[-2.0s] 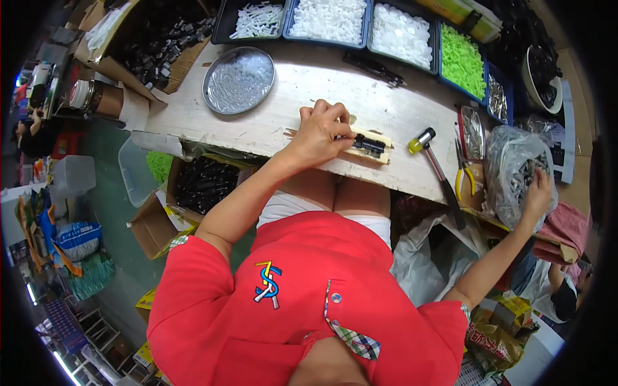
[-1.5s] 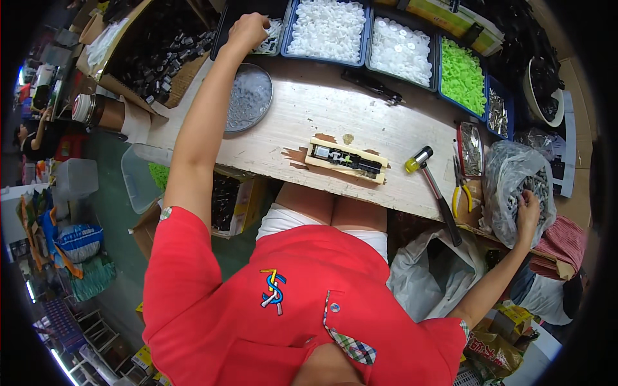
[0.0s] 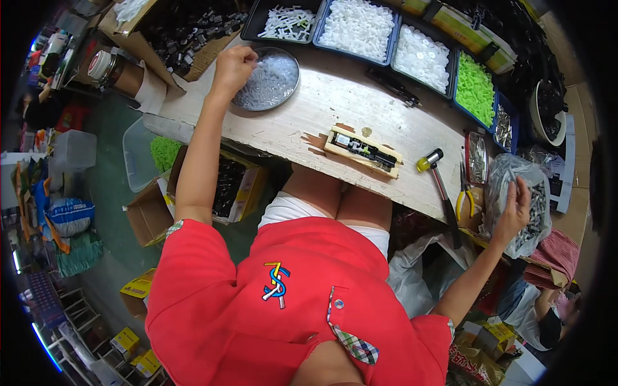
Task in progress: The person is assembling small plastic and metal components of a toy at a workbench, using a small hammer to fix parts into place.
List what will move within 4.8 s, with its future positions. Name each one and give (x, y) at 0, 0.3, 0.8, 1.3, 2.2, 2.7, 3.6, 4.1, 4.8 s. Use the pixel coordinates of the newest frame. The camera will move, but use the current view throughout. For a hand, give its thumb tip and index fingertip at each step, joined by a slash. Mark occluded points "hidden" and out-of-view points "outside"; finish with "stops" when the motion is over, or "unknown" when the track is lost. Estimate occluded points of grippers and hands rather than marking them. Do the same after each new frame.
grey plastic cylinder: (515, 182) (424, 148) (388, 147) (388, 156) (395, 159) (387, 158) stops
white plastic plunger rod: (257, 61) (318, 96) (368, 135) (374, 151) (377, 151) (371, 149) hidden hidden hidden
left hand: (253, 63)/(255, 56) (311, 99)/(312, 93) (362, 139)/(366, 133) (367, 154)/(377, 149) (358, 148)/(366, 134) (361, 154)/(366, 140) (357, 155)/(357, 152) (354, 161)/(356, 158) (357, 161)/(360, 158)
right hand: (514, 186)/(519, 178) (428, 162)/(432, 150) (390, 158)/(394, 145) (391, 162)/(388, 155) (406, 160)/(400, 158) (397, 160)/(394, 157) (409, 147)/(412, 150) (483, 16)/(487, 20) (468, 39)/(473, 46)

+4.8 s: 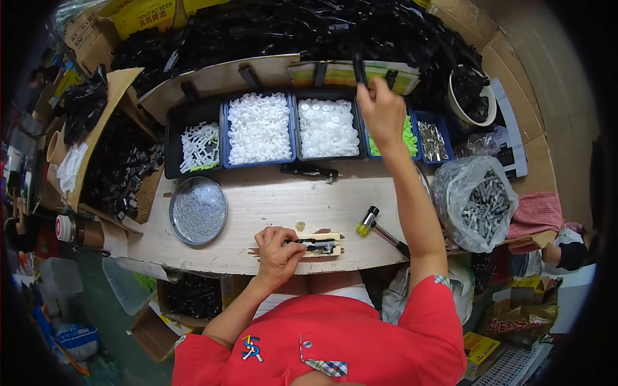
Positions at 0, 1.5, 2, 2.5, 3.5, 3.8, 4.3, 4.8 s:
small yellow-faced hammer: (388, 237) (388, 237) (388, 237) (388, 237) (350, 255) (351, 251) (336, 242) (320, 243)
black toy cover shell: (360, 71) (302, 243) (292, 243) (302, 244) (310, 241) (309, 241) (302, 242) (294, 241)
left hand: (302, 252)/(302, 249) (294, 248)/(292, 235) (283, 252)/(280, 230) (279, 249)/(290, 232) (282, 248)/(306, 238) (287, 246)/(304, 237) (280, 243)/(290, 213) (310, 268)/(316, 255)
right hand: (359, 88)/(367, 90) (318, 251)/(312, 228) (308, 247)/(303, 234) (338, 239)/(338, 224) (348, 252)/(350, 248) (347, 250)/(347, 246) (327, 244)/(329, 241) (310, 232)/(310, 227)

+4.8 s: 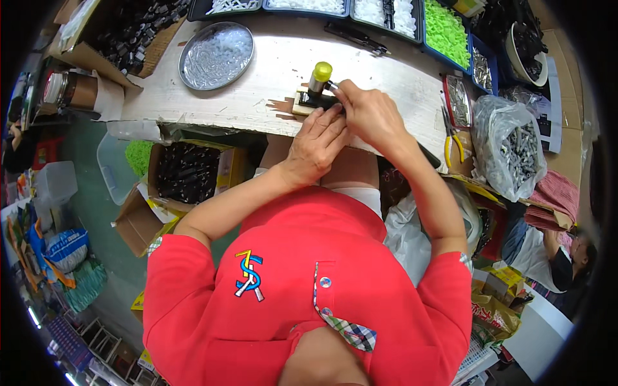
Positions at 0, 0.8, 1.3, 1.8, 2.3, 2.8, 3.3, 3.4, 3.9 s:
small yellow-faced hammer: (359, 106) (428, 129) (432, 134) stops
black toy body shell: (326, 104) (354, 75) (354, 47) stops
black toy cover shell: (325, 100) (354, 73) (354, 44) stops
black toy body shell: (389, 13) (389, 13) outside (350, 89) (341, 95) (328, 103) (344, 100) (357, 101) (357, 101)
small black and silver block: hidden hidden hidden hidden (164, 73) (228, 81) (308, 102) (306, 103) (301, 107)
left hand: (335, 142)/(346, 126) (334, 79)/(343, 70) (203, 27)/(203, 24) (174, 29)/(167, 29) (165, 74)/(165, 68) (318, 93)/(311, 92) (312, 96)/(307, 93) (313, 92)/(304, 89) outside
right hand: (349, 92)/(348, 89) (428, 86)/(426, 77) (397, 1)/outside (374, 93)/(365, 83) (325, 128)/(324, 97) (339, 94)/(332, 89) (355, 87)/(347, 85) (393, 79)/(388, 74) (457, 97)/(455, 95)

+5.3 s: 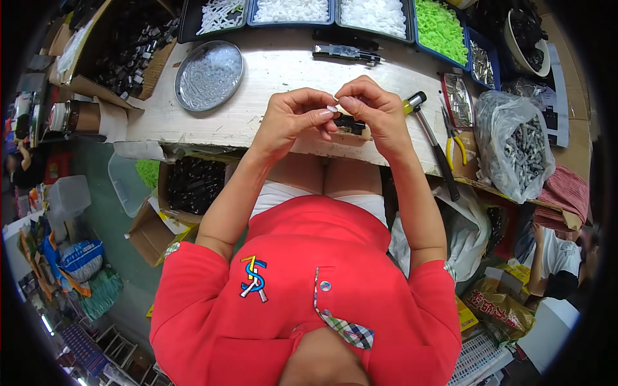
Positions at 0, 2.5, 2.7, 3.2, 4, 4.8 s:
small white plastic gear: (331, 109) (312, 112) (311, 112) (311, 118) (311, 118) hidden
left hand: (329, 112)/(335, 103) (308, 114)/(310, 104) (309, 115)/(311, 105) (340, 56)/(338, 50) (354, 3)/outside (337, 110)/(347, 104)
right hand: (344, 101)/(340, 100) (326, 115)/(323, 112) (327, 116)/(317, 108) (459, 94)/(456, 89) (465, 101)/(463, 99) (359, 102)/(356, 102)

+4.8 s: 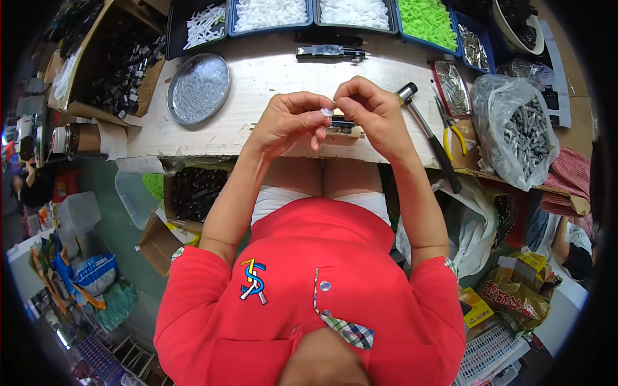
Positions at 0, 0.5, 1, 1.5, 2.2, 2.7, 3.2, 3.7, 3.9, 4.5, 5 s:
round white plastic gear: (326, 113) (315, 110) (310, 120) hidden hidden hidden hidden hidden hidden hidden hidden
small green plastic part: hidden hidden hidden hidden hidden (419, 15) (351, 97) (332, 100) (330, 100) (325, 100) (316, 118)
thin metal pin: hidden hidden hidden hidden hidden hidden (371, 91) (341, 94) (334, 96) (323, 104) hidden
left hand: (321, 112)/(331, 105) (305, 109)/(311, 107) (301, 124)/(301, 105) (311, 125)/(309, 112) (415, 33)/(417, 33) (417, 11)/(420, 11) (344, 93)/(353, 83) (323, 98)/(330, 91) (317, 98)/(324, 92) (314, 106)/(315, 99) (308, 125)/(306, 120)
right hand: (341, 102)/(339, 102) (322, 110)/(320, 104) (326, 123)/(323, 118) (366, 106)/(363, 101) (449, 93)/(449, 89) (457, 95)/(453, 90) (383, 88)/(379, 85) (351, 92)/(347, 90) (341, 94)/(335, 92) (332, 107)/(331, 102) (327, 121)/(328, 119)

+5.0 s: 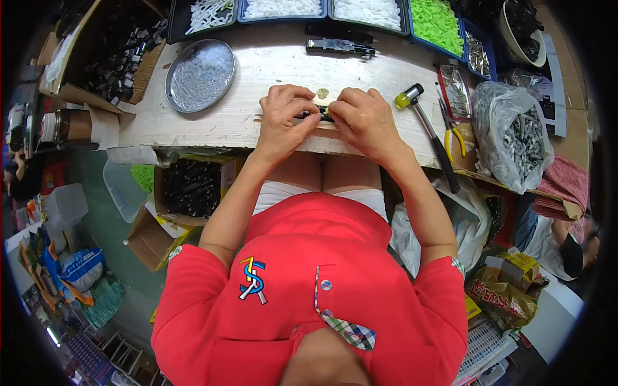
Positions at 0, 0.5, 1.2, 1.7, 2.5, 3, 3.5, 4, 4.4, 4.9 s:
white plastic plunger rod: hidden hidden hidden hidden hidden (193, 1) (191, 56) (193, 58) (275, 81) (302, 93)
grey plastic cylinder: hidden hidden hidden hidden hidden hidden hidden (469, 94) (330, 96) (324, 98)
left hand: (316, 118)/(315, 113) (317, 120)/(318, 116) (320, 119)/(320, 113) (325, 121)/(325, 115) (223, 14)/(219, 8) (193, 5)/(197, 3) (192, 60)/(191, 54) (190, 63)/(191, 58) (262, 74)/(267, 68) (295, 82)/(300, 79)
right hand: (336, 115)/(338, 113) (332, 123)/(332, 116) (379, 96)/(380, 92) (528, 139)/(536, 132) (531, 142)/(536, 138) (539, 140)/(542, 136) (525, 119)/(527, 113) (472, 104)/(473, 93) (346, 107)/(348, 96) (339, 107)/(338, 99)

